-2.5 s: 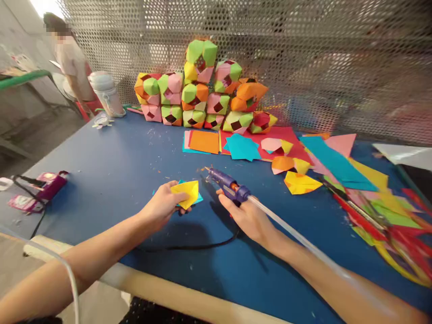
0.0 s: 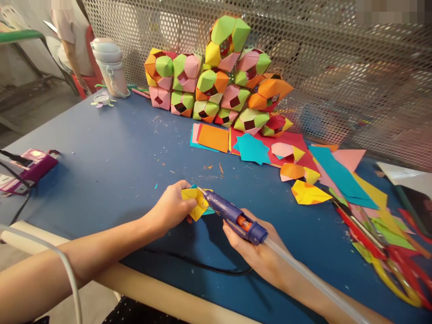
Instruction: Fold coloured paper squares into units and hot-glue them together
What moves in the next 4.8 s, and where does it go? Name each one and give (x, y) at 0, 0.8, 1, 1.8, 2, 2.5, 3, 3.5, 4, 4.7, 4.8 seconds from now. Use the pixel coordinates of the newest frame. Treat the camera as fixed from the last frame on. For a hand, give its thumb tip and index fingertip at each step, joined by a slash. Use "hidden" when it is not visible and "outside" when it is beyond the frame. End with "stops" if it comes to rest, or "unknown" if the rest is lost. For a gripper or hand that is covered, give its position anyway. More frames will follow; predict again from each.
purple hot glue gun: (233, 217) (231, 220) (230, 219) (240, 216) (252, 203) (234, 188) (236, 185) stops
yellow and blue folded paper unit: (196, 203) (197, 205) (197, 206) (198, 205) (198, 202) (200, 204) (212, 227) (213, 227) (214, 226) (216, 233) (216, 233)
left hand: (199, 204)/(196, 193) (198, 204)/(195, 199) (196, 205)/(195, 201) (194, 205)/(195, 197) (199, 203)/(196, 195) (206, 205)/(199, 197) (208, 224)/(208, 216) (214, 214)/(210, 216) (215, 210)/(211, 217) (215, 215)/(212, 223) (216, 215)/(212, 223)
right hand: (226, 227)/(230, 232) (225, 228)/(231, 234) (224, 228)/(232, 234) (230, 227)/(235, 233) (239, 211)/(229, 214) (227, 201)/(236, 199) (227, 225)/(226, 211) (221, 215)/(222, 218) (220, 216)/(218, 213) (221, 217)/(224, 217) (221, 217)/(225, 215)

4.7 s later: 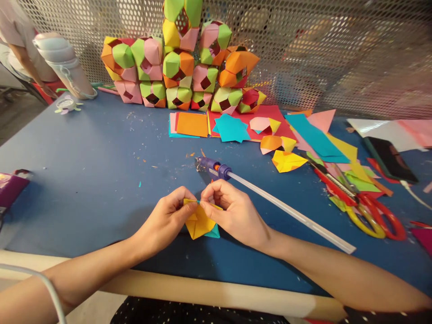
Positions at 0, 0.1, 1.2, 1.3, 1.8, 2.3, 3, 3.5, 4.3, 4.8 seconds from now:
purple hot glue gun: (215, 169) (215, 169) (215, 169) (215, 169) (215, 169) (215, 169) (224, 163) (210, 178) stops
yellow and blue folded paper unit: (200, 220) (200, 220) (202, 224) (199, 211) (194, 208) (185, 196) (177, 166) (181, 175) stops
left hand: (197, 203)/(196, 211) (197, 203)/(196, 211) (195, 211)/(192, 213) (189, 204)/(186, 205) (192, 206)/(188, 191) (185, 193)/(183, 188) (180, 163)/(173, 160) (181, 173)/(182, 169) stops
right hand: (203, 203)/(206, 203) (203, 204)/(207, 201) (204, 207)/(199, 205) (201, 211)/(198, 191) (205, 203)/(202, 187) (225, 207)/(220, 204) (220, 178)/(214, 175) (211, 187)/(211, 185) (213, 190)/(213, 188) (213, 187)/(218, 191)

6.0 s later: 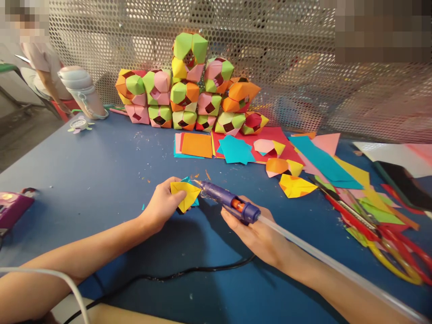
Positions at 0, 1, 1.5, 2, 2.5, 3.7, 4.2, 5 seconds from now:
purple hot glue gun: (231, 202) (229, 181) (229, 181) (229, 181) (229, 181) (229, 181) (229, 181) (235, 190)
yellow and blue folded paper unit: (186, 194) (199, 219) (207, 227) (207, 228) (210, 232) (209, 223) (196, 205) (192, 200)
left hand: (187, 194)/(186, 190) (204, 212)/(196, 209) (206, 210)/(202, 215) (205, 212)/(203, 215) (209, 217)/(209, 220) (208, 215)/(204, 208) (197, 194)/(197, 196) (192, 191)/(193, 192)
right hand: (225, 213)/(226, 214) (219, 223)/(219, 217) (216, 216)/(218, 219) (218, 217)/(212, 219) (216, 216)/(217, 214) (217, 214)/(216, 207) (232, 221)/(229, 223) (230, 204)/(224, 199)

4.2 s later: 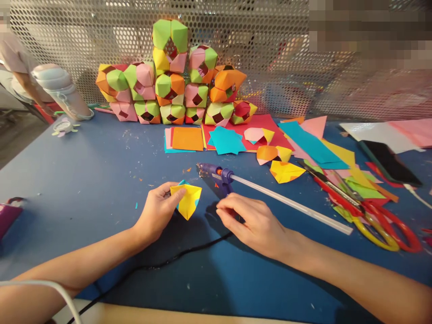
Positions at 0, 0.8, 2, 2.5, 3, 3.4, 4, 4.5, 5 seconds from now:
purple hot glue gun: (217, 175) (223, 182) (217, 199) (217, 200) (223, 193) (224, 183) (225, 183) (217, 173) (218, 173)
yellow and blue folded paper unit: (188, 200) (183, 195) (184, 198) (184, 198) (186, 199) (185, 200) (184, 196) (190, 206) (194, 212)
left hand: (187, 190)/(189, 191) (182, 186)/(184, 188) (183, 189)/(187, 191) (183, 188)/(185, 190) (182, 189)/(185, 192) (182, 190)/(184, 192) (181, 185)/(182, 188) (189, 195)/(191, 201) (195, 200)/(197, 204)
right hand: (222, 212)/(220, 215) (221, 195)/(215, 192) (217, 205)/(222, 208) (216, 206)/(220, 206) (220, 202)/(224, 207) (219, 191)/(223, 208) (221, 192)/(224, 204) (216, 182)/(220, 180) (211, 209)/(212, 211)

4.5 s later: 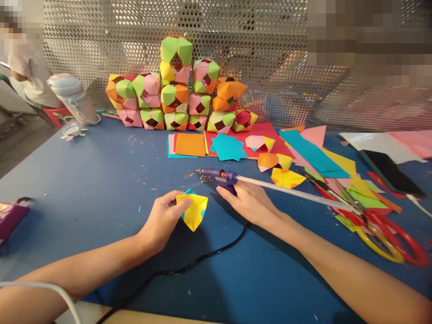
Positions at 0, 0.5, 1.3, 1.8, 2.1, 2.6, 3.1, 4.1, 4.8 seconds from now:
yellow and blue folded paper unit: (193, 210) (197, 216) (204, 225) (205, 227) (203, 228) (204, 229) (203, 230) (202, 215) (206, 217)
left hand: (193, 199)/(194, 205) (198, 204)/(200, 208) (200, 208)/(202, 214) (200, 210)/(202, 215) (201, 208)/(202, 214) (203, 213)/(202, 216) (200, 213)/(199, 216) (197, 213)/(195, 214) (206, 216)/(202, 215)
right hand: (219, 188)/(223, 185) (214, 214)/(215, 216) (213, 211)/(209, 215) (214, 213)/(210, 219) (214, 218)/(207, 220) (211, 213)/(208, 215) (209, 213)/(206, 215) (213, 209)/(217, 219) (216, 210)/(215, 217)

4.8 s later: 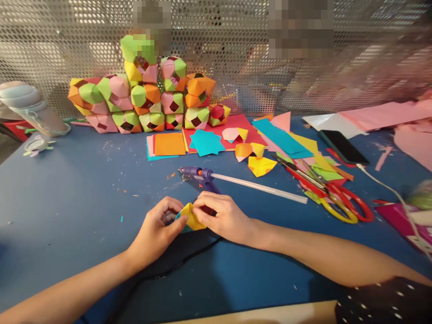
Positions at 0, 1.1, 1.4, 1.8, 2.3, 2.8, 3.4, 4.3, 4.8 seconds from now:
purple hot glue gun: (198, 176) (198, 176) (165, 170) (126, 163) (105, 152) (107, 150) (107, 150) hidden hidden
yellow and blue folded paper unit: (191, 217) (244, 172) (244, 172) (244, 172) (244, 172) (244, 172) (246, 166) (236, 165) (237, 165)
black smartphone: (343, 147) (343, 147) (343, 147) (343, 147) (343, 147) (343, 147) (343, 147) (344, 122) (337, 127)
left hand: (187, 217)/(184, 217) (198, 283)/(201, 281) (164, 276)/(172, 272) (73, 223)/(85, 217) (53, 236)/(63, 226) (153, 216)/(163, 209) (247, 171)/(237, 164) (236, 159)/(235, 156) (238, 158)/(237, 155)
right hand: (196, 209)/(197, 217) (224, 200)/(221, 191) unknown

